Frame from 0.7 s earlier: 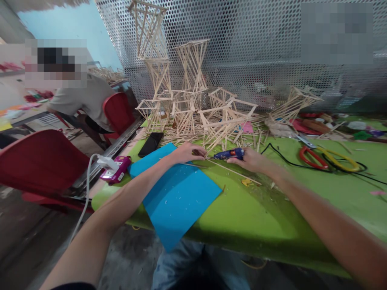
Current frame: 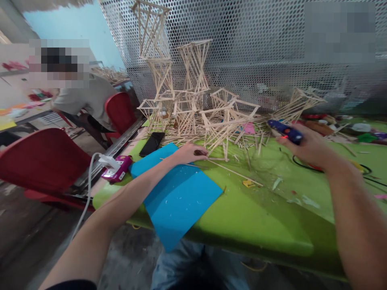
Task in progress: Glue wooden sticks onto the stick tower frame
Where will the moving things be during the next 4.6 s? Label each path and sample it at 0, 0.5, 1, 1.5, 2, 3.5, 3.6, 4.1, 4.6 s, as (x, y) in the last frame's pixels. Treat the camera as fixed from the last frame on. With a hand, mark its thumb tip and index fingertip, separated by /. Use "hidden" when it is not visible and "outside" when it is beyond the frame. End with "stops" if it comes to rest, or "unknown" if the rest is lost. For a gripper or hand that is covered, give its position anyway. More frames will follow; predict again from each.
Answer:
blue hot glue gun: (287, 132) (288, 160) (295, 159) stops
twisted wooden stick tower frame: (223, 133) (224, 133) (222, 136) (222, 141) (224, 140) (223, 140) (223, 140) (223, 141) (219, 140)
long thin wooden stick: (235, 172) (235, 172) (239, 173) (241, 141) (229, 145) (229, 142) (229, 142) (228, 140) (222, 138)
right hand: (277, 140)/(284, 136) (272, 151)/(273, 145) (241, 176)/(247, 178) (224, 151)/(224, 155) (216, 150)/(218, 156) (218, 148)/(220, 153) (219, 146)/(222, 151) (242, 123)/(243, 120) (241, 121)/(231, 121)

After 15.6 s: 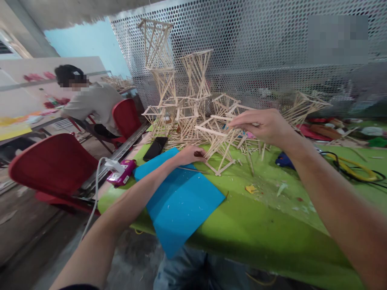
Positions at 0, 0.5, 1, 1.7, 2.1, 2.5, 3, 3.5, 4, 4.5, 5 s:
left hand: (207, 161)/(206, 159) (207, 161)/(206, 159) (207, 162)/(206, 160) (207, 161)/(206, 159) (207, 160)/(206, 159) (207, 160)/(206, 160) (207, 160)/(206, 159) (207, 160)/(205, 156) (207, 160)/(205, 157) (207, 160)/(205, 157) (196, 149)/(198, 149)

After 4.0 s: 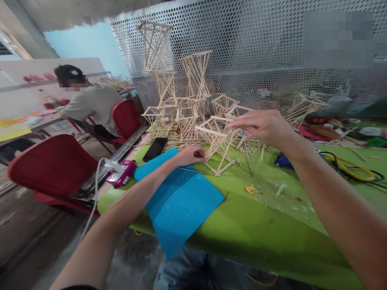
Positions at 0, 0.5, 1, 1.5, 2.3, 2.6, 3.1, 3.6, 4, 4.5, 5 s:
twisted wooden stick tower frame: (218, 145) (218, 145) (218, 145) (223, 144) (226, 141) (229, 140) (232, 132) (224, 125) (213, 130) (209, 137) (217, 137)
left hand: (207, 161)/(205, 157) (207, 161)/(204, 158) (195, 149)/(197, 149) (193, 148)/(196, 148) (194, 149)/(197, 149) (193, 149)/(196, 150) (192, 145)/(194, 144) (202, 148)/(205, 145) (195, 137)/(197, 139) (197, 137)/(197, 140) (203, 150)/(205, 141)
right hand: (240, 126)/(228, 129) (242, 125)/(227, 129) (240, 126)/(227, 128) (242, 120)/(230, 122) (246, 117)/(236, 119) (255, 122)/(250, 122) (263, 129)/(262, 127) (247, 135)/(247, 136) (224, 155)/(223, 155) (221, 167)/(222, 168) (227, 163)/(229, 167)

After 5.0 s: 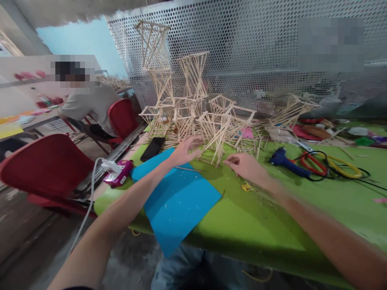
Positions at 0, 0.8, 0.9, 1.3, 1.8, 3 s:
left hand: (201, 149)/(203, 140) (207, 162)/(198, 161) (207, 162)/(198, 161) (206, 158)/(202, 161) (205, 159)/(200, 161) unknown
right hand: (224, 162)/(226, 166) (254, 150)/(256, 151) (254, 150)/(255, 151) (247, 155)/(248, 155) (239, 161)/(240, 161) (224, 167)/(221, 162)

